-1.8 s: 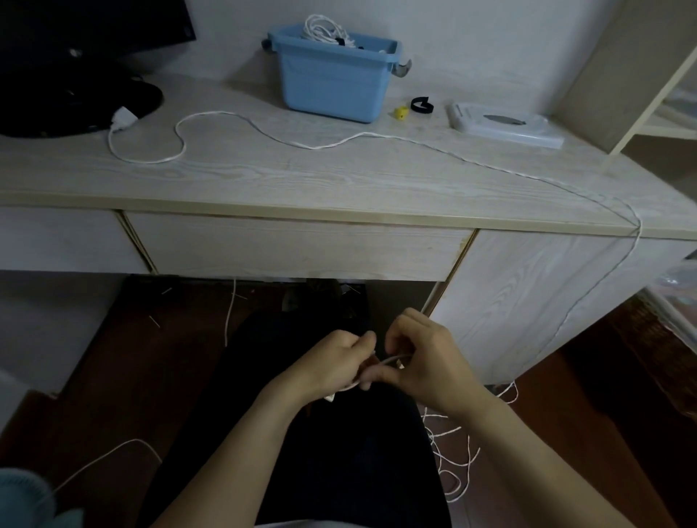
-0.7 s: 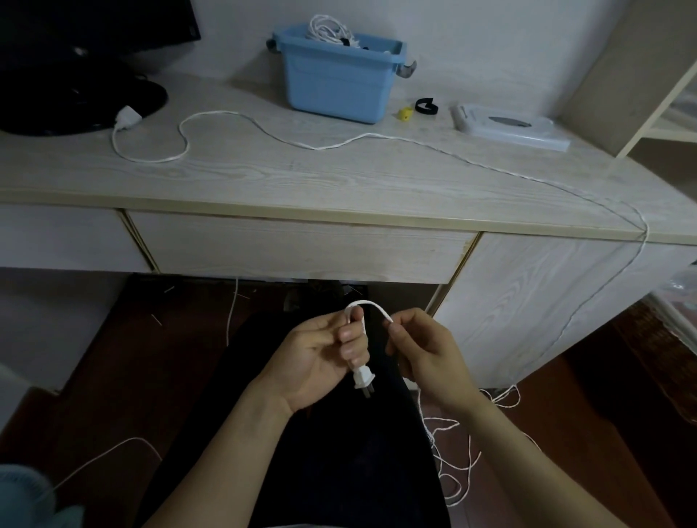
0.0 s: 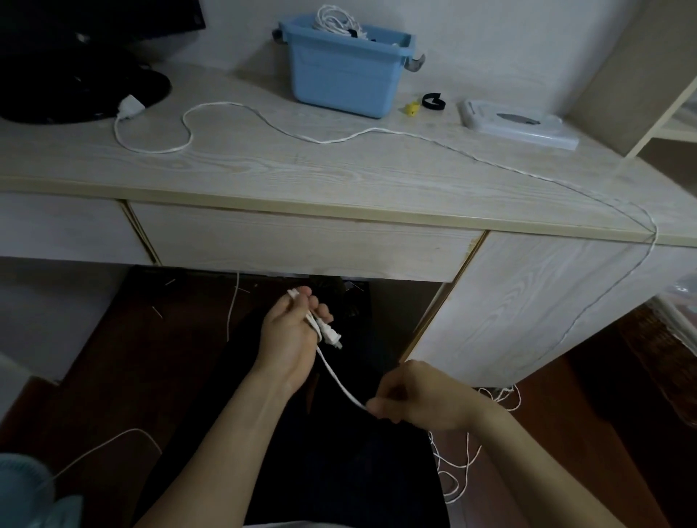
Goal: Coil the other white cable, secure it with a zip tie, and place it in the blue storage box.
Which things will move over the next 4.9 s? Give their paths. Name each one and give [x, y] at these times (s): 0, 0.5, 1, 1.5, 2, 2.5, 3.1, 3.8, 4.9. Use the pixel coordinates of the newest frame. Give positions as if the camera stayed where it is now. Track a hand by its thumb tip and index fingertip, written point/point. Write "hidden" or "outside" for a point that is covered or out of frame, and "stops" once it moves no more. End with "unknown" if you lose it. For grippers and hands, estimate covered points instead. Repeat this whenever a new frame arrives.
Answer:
white cable with two-prong plug: [316, 327] [362, 361] [353, 326] [375, 273] [438, 170] [422, 168] [402, 157] [395, 151] [306, 202]
white cable with socket end: [376, 130] [376, 130] [376, 130] [376, 130] [376, 130] [493, 185] [502, 174] [499, 156] [393, 112]
left hand: [305, 295]/[315, 293] [370, 340]/[368, 373] [330, 294]/[318, 322] [361, 237]/[358, 264] [469, 190]/[462, 181] [462, 192]/[439, 182] [449, 175]/[429, 175] [427, 165]/[419, 169] [331, 85]/[328, 107]
right hand: [367, 401]/[378, 413] [381, 346]/[384, 349] [404, 329]/[410, 354] [425, 298]/[426, 319] [450, 251]/[441, 264] [546, 238]/[552, 218] [574, 197]/[557, 193] [629, 169]/[637, 169] [441, 149]/[447, 137]

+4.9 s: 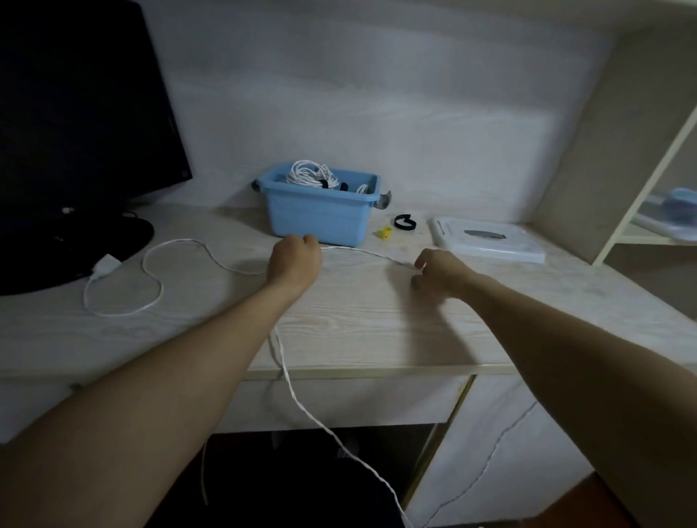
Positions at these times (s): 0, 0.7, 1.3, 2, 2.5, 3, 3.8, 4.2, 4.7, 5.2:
white cable with two-prong plug: [281, 348] [371, 301] [350, 380] [303, 491] outside [334, 505] [298, 445] outside [306, 472] [287, 470]
white cable with socket end: [365, 251] [155, 448] stops
left hand: [303, 236]/[302, 252] [336, 244]/[354, 273] [318, 341]/[299, 378] [310, 459]/[325, 475] [338, 474]/outside [304, 451]/[288, 509] [306, 441]/[324, 448] [360, 506]/outside [268, 441]/[251, 491] [295, 451]/[307, 454]
right hand: [416, 278]/[420, 264] [373, 346]/[372, 358] [423, 404]/[426, 410] outside [370, 510]/[390, 469] [355, 502]/[332, 507] outside outside [378, 524]/outside outside

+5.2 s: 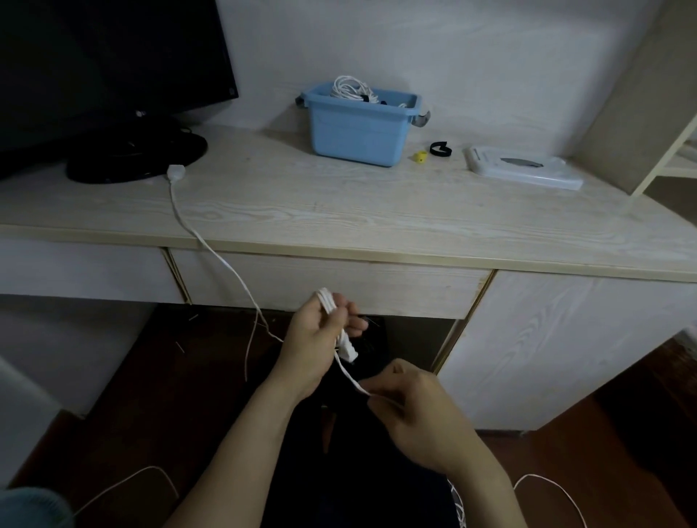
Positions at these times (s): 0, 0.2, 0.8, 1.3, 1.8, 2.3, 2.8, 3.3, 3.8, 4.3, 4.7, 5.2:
white cable with two-prong plug: [333, 316] [359, 337] [372, 347] [329, 321] [374, 393] [343, 341] [283, 327] [287, 329] [317, 364] [308, 359] [353, 384] [363, 370]
left hand: [338, 307]/[349, 308] [373, 344]/[379, 351] [350, 306]/[331, 340] [317, 291]/[332, 294] [397, 337]/[380, 392] [310, 302]/[307, 337] [248, 304]/[254, 311] [266, 297]/[280, 298] [318, 325]/[331, 329] [290, 328]/[292, 328] [356, 334]/[375, 389] [360, 331]/[346, 373]
right hand: [369, 396]/[348, 387] [374, 375]/[366, 360] [404, 354]/[394, 363] [361, 404]/[359, 407] [386, 370]/[402, 353] [414, 371]/[415, 386] [453, 365]/[446, 370] [370, 440]/[368, 448] [415, 408]/[428, 419] [445, 434]/[467, 424] [430, 346]/[428, 366] [432, 338]/[426, 378]

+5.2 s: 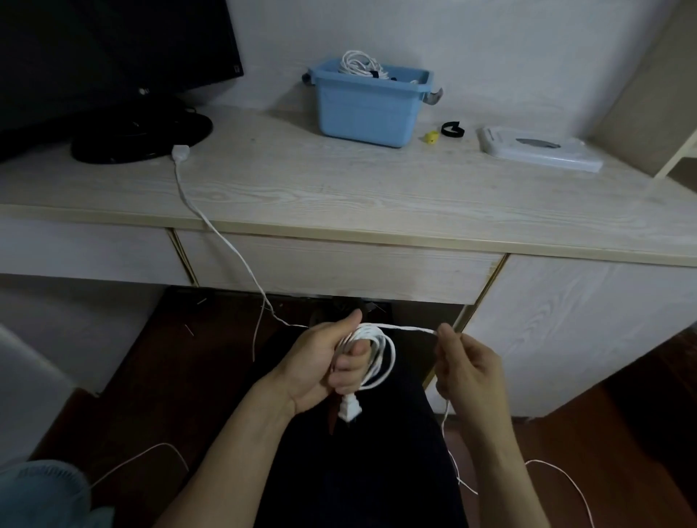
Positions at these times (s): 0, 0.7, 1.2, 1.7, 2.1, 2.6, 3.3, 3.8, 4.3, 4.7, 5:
white cable with two-prong plug: [370, 353] [371, 346] [385, 353] [378, 355] [381, 352] [365, 349] [292, 307] [368, 346] [377, 376] [315, 316] [315, 323]
left hand: [367, 314]/[353, 355] [358, 311]/[345, 346] [377, 309]/[363, 354] [368, 308]/[349, 349] [370, 316]/[364, 347] [347, 314]/[334, 338] [266, 288]/[275, 294] [375, 345]/[382, 358] [378, 330]/[361, 362] [279, 291]/[290, 311] [303, 295]/[306, 304]
right hand: [440, 322]/[434, 362] [396, 331]/[366, 343] [401, 339]/[374, 356] [399, 328]/[358, 364] [411, 324]/[383, 360] [394, 343]/[381, 348] [388, 378]/[382, 390] [371, 369]/[358, 368] [401, 347]/[404, 358] [420, 357]/[420, 375] [353, 406]/[359, 419]

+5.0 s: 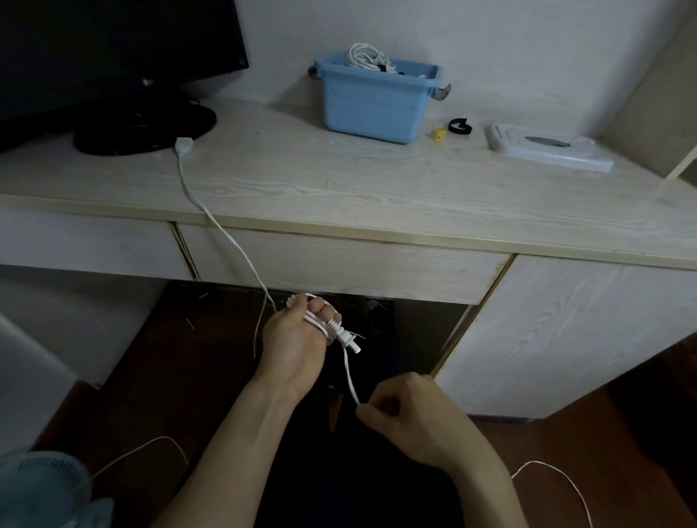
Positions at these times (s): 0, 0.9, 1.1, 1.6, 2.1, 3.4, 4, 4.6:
white cable with two-prong plug: [318, 321] [376, 381] [373, 365] [328, 303] [358, 323] [384, 337] [339, 230] [377, 137]
left hand: [306, 292]/[310, 302] [389, 340]/[387, 378] [365, 315]/[352, 351] [310, 279]/[312, 289] [368, 323]/[372, 324] [374, 294]/[370, 336] [320, 191]/[316, 221] [373, 102]/[369, 113]
right hand: [355, 406]/[361, 419] [390, 357]/[406, 362] [409, 344]/[417, 372] [397, 377]/[392, 386] [369, 386]/[353, 390] [414, 318]/[398, 308] [361, 203]/[350, 196] [392, 107]/[379, 130]

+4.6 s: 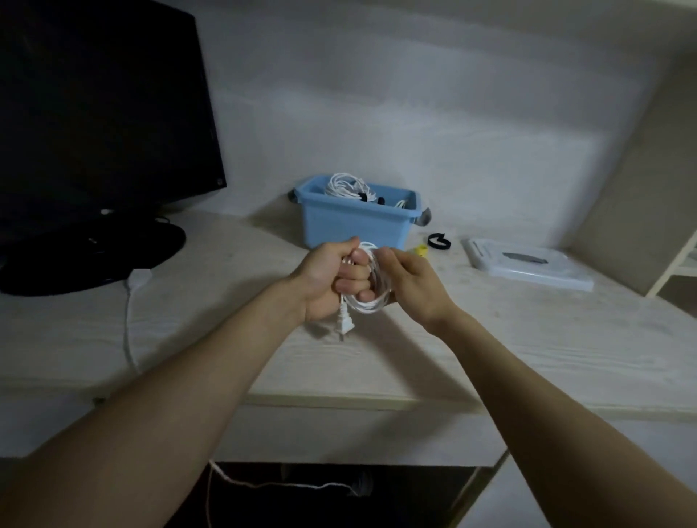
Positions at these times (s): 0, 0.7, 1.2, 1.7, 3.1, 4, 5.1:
white cable with two-prong plug: [366, 279] [365, 271] [364, 267] [353, 264] [349, 251] [362, 260] [364, 244]
black cable tie strap: [439, 242] [431, 239] [462, 221] [361, 241] [385, 265] [394, 273] [397, 267]
left hand: [360, 242]/[357, 258] [353, 245]/[345, 256] [350, 238]/[346, 255] [357, 219]/[375, 236] [356, 239]/[359, 247] [380, 269]/[375, 260] [363, 246]/[374, 233]
right hand: [380, 248]/[368, 272] [423, 247]/[429, 234] [463, 219]/[465, 210] [367, 230]/[364, 243] [372, 253]/[378, 260] [359, 244]/[358, 257] [367, 242]/[367, 246]

